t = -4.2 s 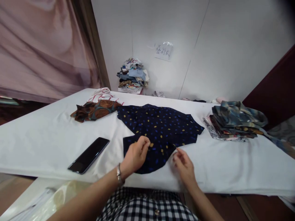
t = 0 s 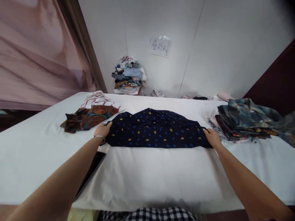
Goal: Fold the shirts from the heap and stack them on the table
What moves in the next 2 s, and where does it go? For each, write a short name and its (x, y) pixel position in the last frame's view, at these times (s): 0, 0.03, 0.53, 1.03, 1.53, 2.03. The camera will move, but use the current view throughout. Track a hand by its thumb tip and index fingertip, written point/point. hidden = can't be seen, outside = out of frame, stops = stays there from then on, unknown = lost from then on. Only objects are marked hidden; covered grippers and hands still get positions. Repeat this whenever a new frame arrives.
navy shirt with blue and yellow dots: (157, 131) (157, 131) (155, 130) (158, 141) (161, 142) (160, 143)
left hand: (111, 123)/(108, 124) (111, 123)/(108, 124) (120, 142)/(128, 140) (115, 161)/(124, 156) (138, 130)/(137, 127) (136, 110)/(137, 109)
right hand: (204, 129)/(204, 133) (204, 130)/(204, 133) (199, 144)/(192, 141) (216, 156)/(205, 153) (184, 126)/(181, 126) (165, 125)/(165, 123)

